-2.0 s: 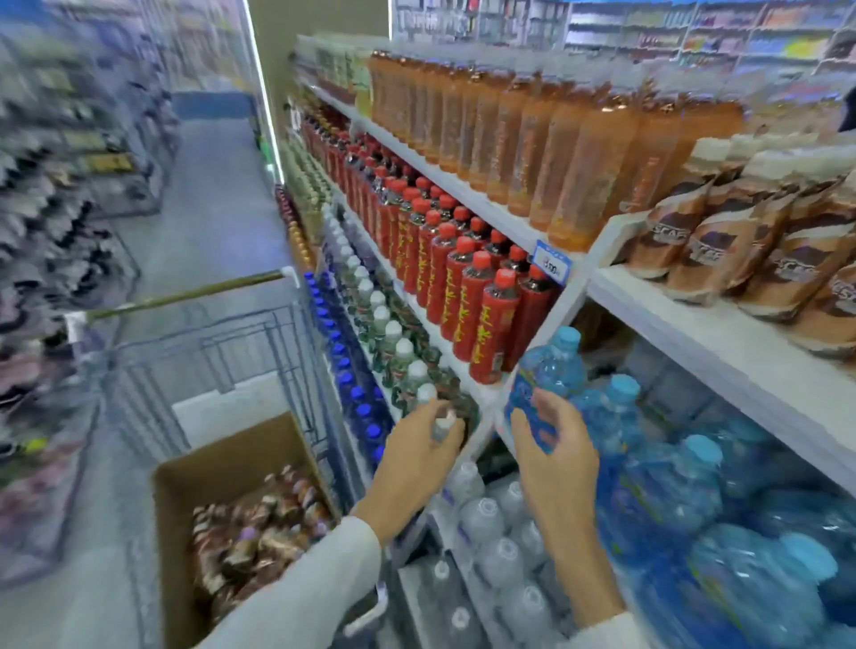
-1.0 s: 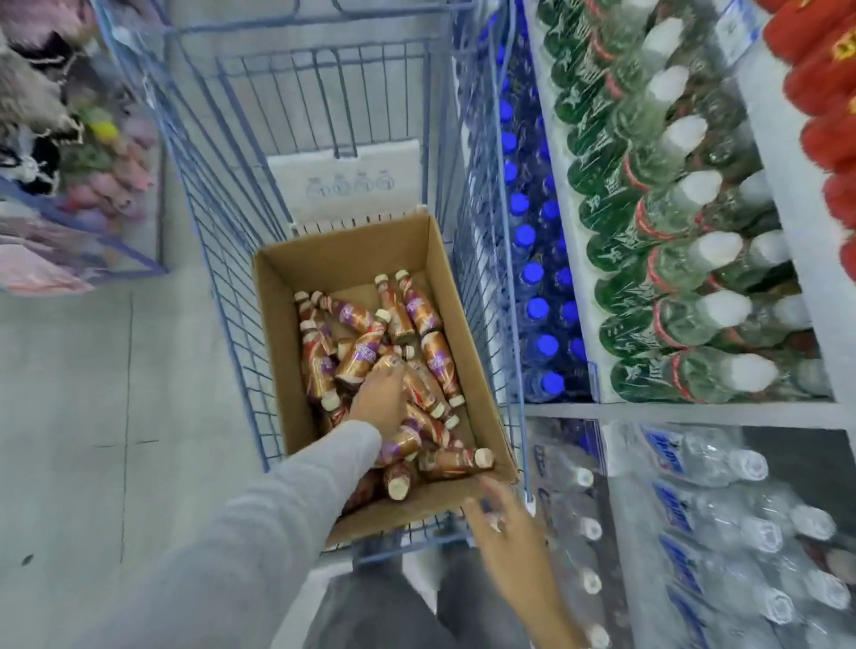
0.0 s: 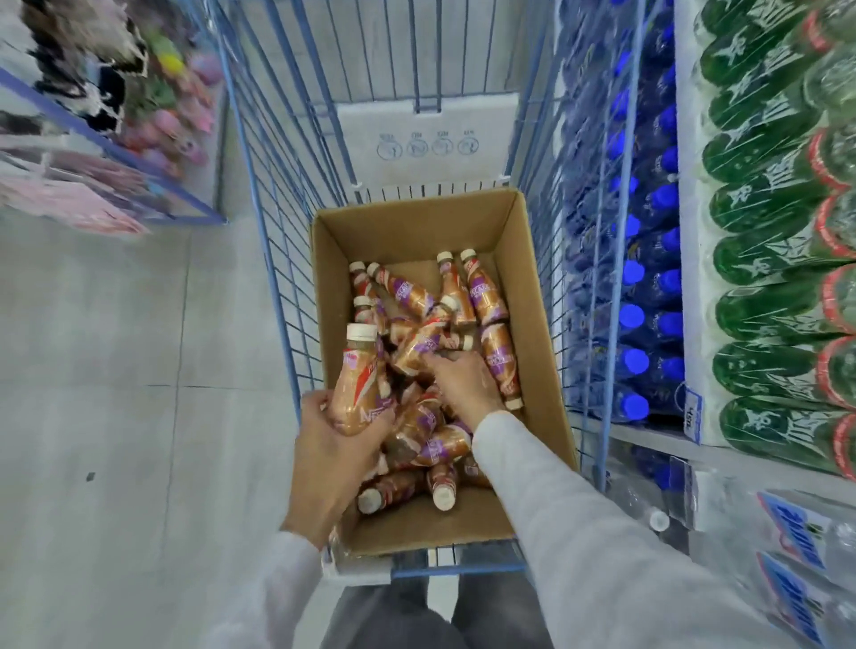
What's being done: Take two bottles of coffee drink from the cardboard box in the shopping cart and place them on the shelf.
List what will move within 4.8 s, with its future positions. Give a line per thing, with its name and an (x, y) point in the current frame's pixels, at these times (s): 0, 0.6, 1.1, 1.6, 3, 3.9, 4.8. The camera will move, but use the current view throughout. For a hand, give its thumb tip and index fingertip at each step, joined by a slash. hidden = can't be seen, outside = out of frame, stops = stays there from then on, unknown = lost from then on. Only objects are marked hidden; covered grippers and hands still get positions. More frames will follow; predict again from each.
purple-label Nescafe coffee bottle: (356, 384) (340, 396) hidden hidden hidden hidden hidden
purple-label Nescafe coffee bottle: (423, 340) (453, 369) outside hidden hidden hidden hidden
left hand: (393, 407)/(343, 387) (394, 413)/(360, 394) outside unknown
right hand: (430, 354)/(435, 358) (419, 367)/(467, 350) outside unknown

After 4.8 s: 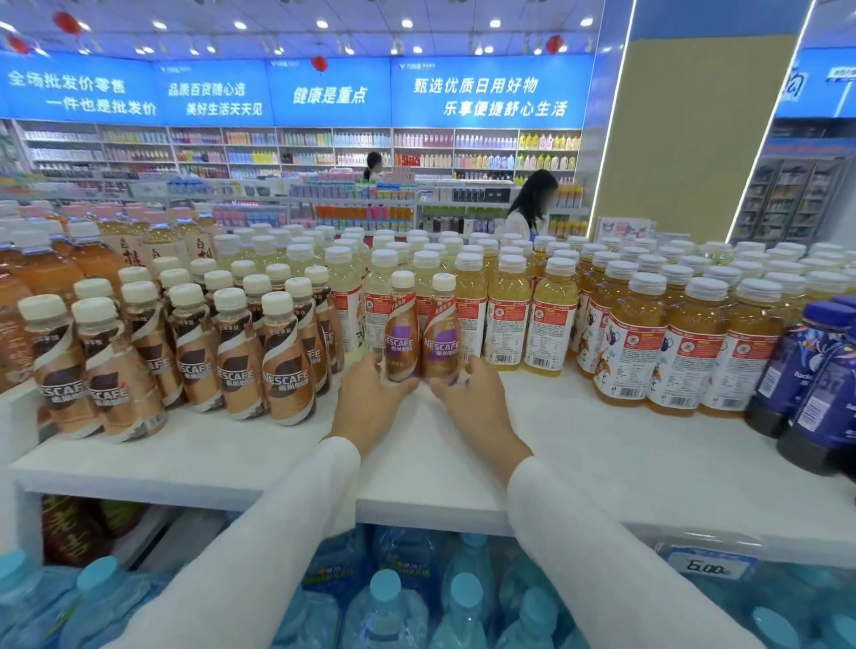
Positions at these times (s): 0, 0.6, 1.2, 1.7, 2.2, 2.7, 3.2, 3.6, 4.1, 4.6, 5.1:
purple-label Nescafe coffee bottle: hidden hidden hidden hidden outside hidden hidden hidden outside outside (515, 415)
purple-label Nescafe coffee bottle: hidden hidden hidden hidden hidden hidden outside outside outside outside (603, 418)
left hand: (418, 380)/(388, 355) (247, 636)/(210, 592) outside outside outside unknown
right hand: (426, 378)/(450, 356) (397, 591)/(403, 524) outside outside outside outside outside outside outside outside (561, 465)/(578, 413)

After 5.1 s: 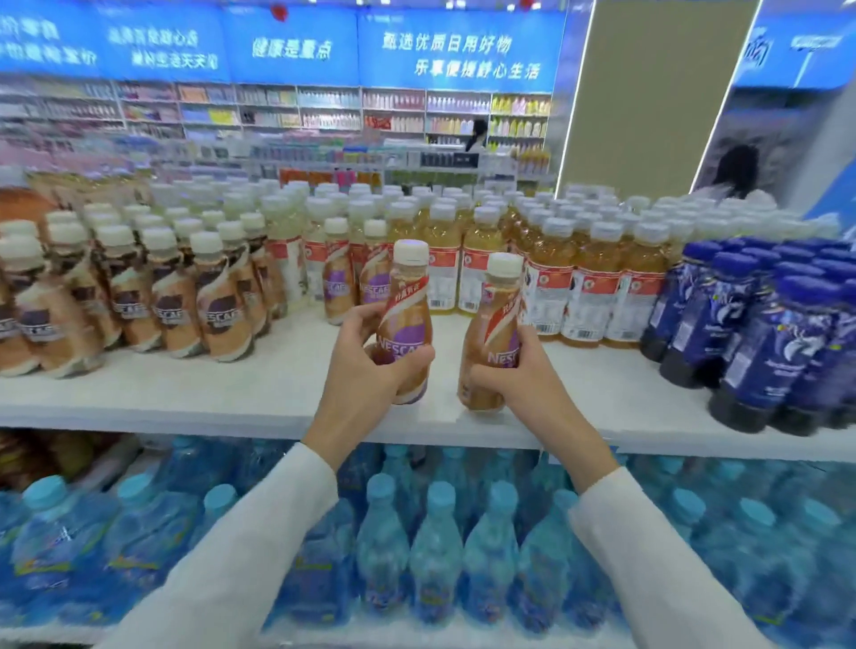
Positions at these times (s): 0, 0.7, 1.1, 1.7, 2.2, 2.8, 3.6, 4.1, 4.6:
purple-label Nescafe coffee bottle: (404, 322) (399, 334) (408, 330) (410, 274) stops
purple-label Nescafe coffee bottle: (492, 333) (473, 340) (461, 337) (449, 282) stops
left hand: (432, 350)/(394, 308) (415, 385)/(385, 340) (431, 375)/(392, 335) (426, 312)/(395, 296) (422, 306)/(397, 293) (421, 305)/(395, 293) (320, 436)/(291, 410) outside outside
right hand: (460, 376)/(481, 335) (448, 391)/(482, 342) (442, 383)/(475, 347) (435, 320)/(459, 293) (434, 313)/(455, 285) (435, 311)/(458, 284) (416, 423)/(422, 386) outside outside

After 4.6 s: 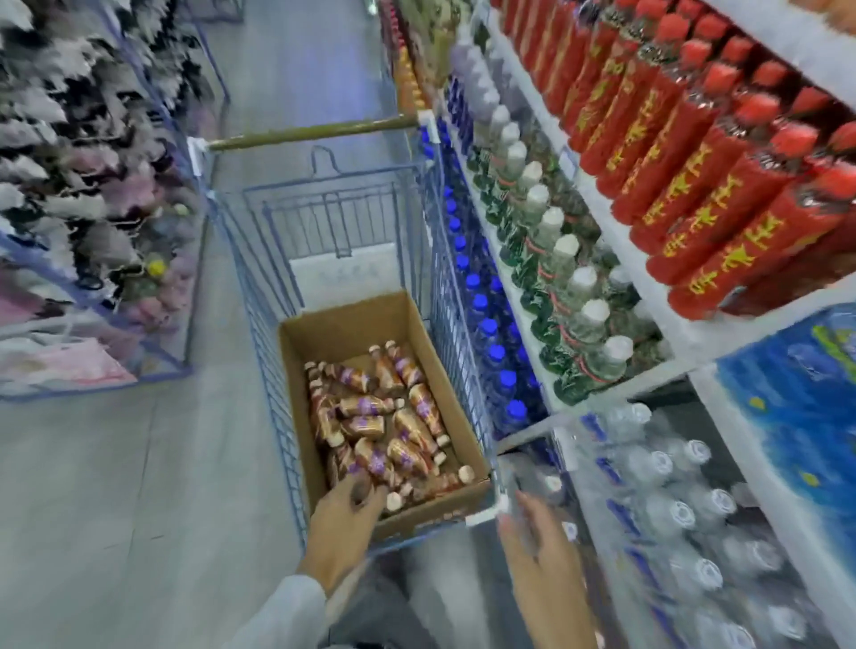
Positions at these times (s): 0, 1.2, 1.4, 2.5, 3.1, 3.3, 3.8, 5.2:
purple-label Nescafe coffee bottle: hidden (322, 441) (296, 430) (445, 375) hidden hidden hidden hidden
purple-label Nescafe coffee bottle: hidden hidden (344, 406) (513, 376) hidden hidden hidden hidden
left hand: (386, 481)/(374, 479) (336, 449)/(318, 443) (312, 448)/(304, 437) (443, 395)/(450, 382) outside unknown
right hand: (493, 509)/(504, 488) (368, 408)/(375, 403) (333, 407)/(352, 405) (487, 402)/(511, 393) outside unknown

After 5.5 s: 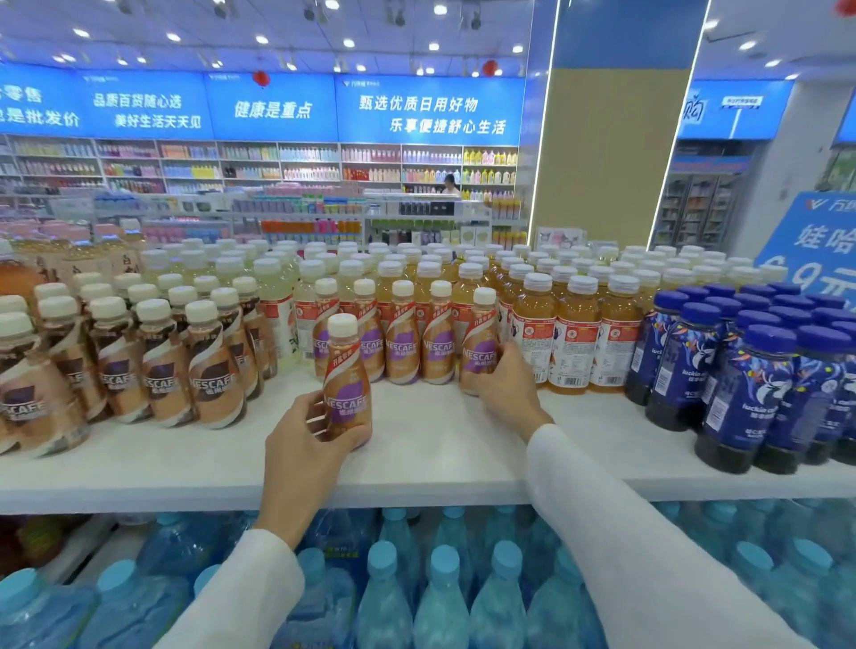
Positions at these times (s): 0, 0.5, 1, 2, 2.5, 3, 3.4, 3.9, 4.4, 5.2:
purple-label Nescafe coffee bottle: (345, 383) (336, 377) (320, 347) stops
left hand: (372, 426)/(333, 389) (355, 416)/(321, 381) (335, 385)/(311, 356) (326, 398)/(290, 373) outside outside unknown
right hand: (460, 378)/(486, 350) (463, 363)/(487, 337) (457, 362)/(479, 338) (466, 384)/(485, 355) (401, 619)/(397, 565) outside outside outside outside outside

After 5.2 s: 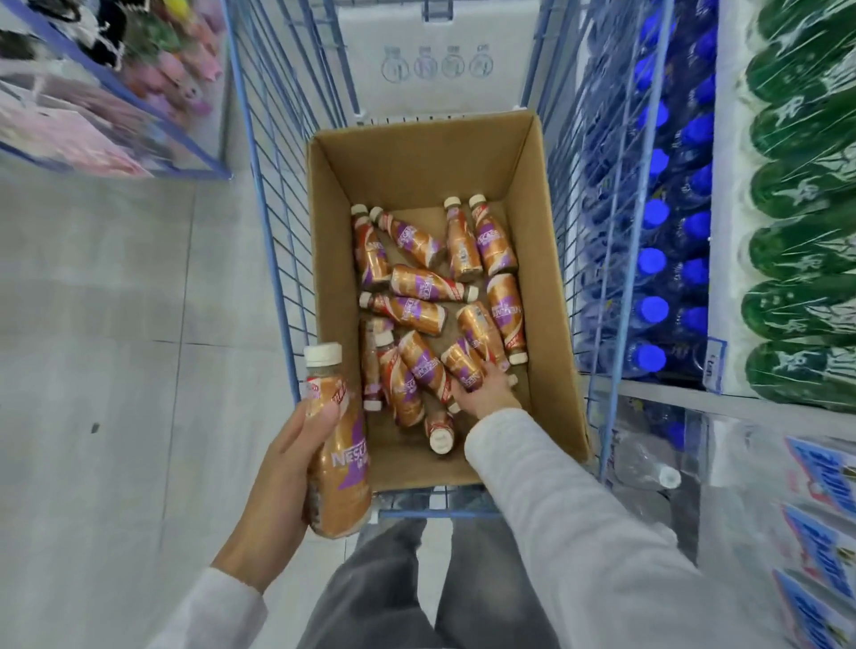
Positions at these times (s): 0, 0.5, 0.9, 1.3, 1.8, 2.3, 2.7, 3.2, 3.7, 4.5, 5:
purple-label Nescafe coffee bottle: (336, 443) (354, 440) (647, 632) hidden hidden hidden hidden hidden hidden hidden hidden
purple-label Nescafe coffee bottle: (467, 365) (490, 384) (702, 572) hidden hidden hidden hidden hidden hidden hidden hidden
left hand: (342, 404)/(347, 390) (366, 391)/(381, 374) (755, 550)/(711, 474) unknown
right hand: (459, 371)/(489, 373) (495, 361)/(492, 365) (781, 632)/(776, 582) unknown

